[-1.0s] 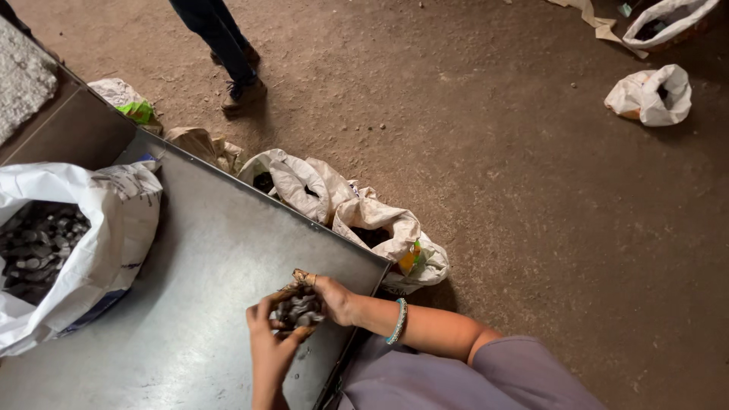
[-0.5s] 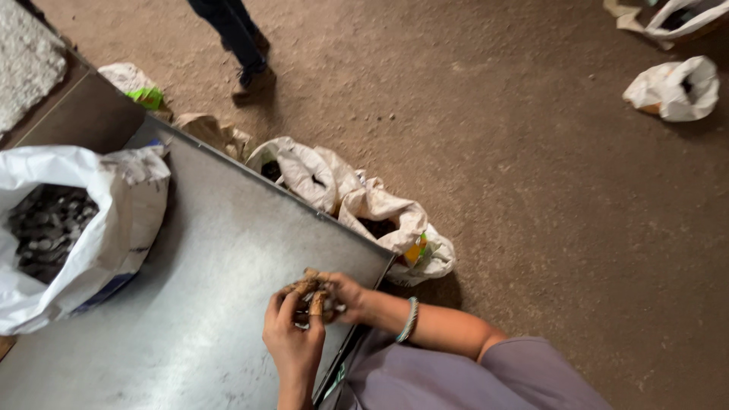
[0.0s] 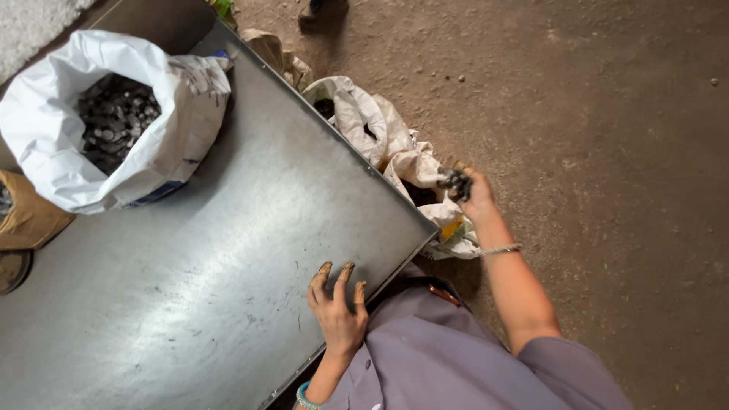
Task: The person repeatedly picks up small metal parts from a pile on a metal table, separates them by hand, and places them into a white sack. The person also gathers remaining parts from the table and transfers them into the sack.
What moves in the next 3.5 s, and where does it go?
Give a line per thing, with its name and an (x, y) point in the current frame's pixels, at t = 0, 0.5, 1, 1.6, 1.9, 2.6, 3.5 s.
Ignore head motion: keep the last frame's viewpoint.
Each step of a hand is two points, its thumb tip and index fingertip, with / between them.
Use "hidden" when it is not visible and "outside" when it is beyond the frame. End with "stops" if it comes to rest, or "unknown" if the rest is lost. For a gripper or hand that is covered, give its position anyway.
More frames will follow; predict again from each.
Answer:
left hand: (360, 284)/(349, 266) (349, 288)/(340, 276) (351, 283)/(349, 272) (356, 278)/(348, 265) (373, 277)/(354, 260) (339, 283)/(305, 274) (339, 282)/(320, 276)
right hand: (459, 151)/(446, 149) (420, 164)/(420, 169) (460, 156)/(453, 151) (319, 226)/(306, 225) (289, 297)/(279, 296) (263, 378)/(254, 376) (295, 381)/(286, 376)

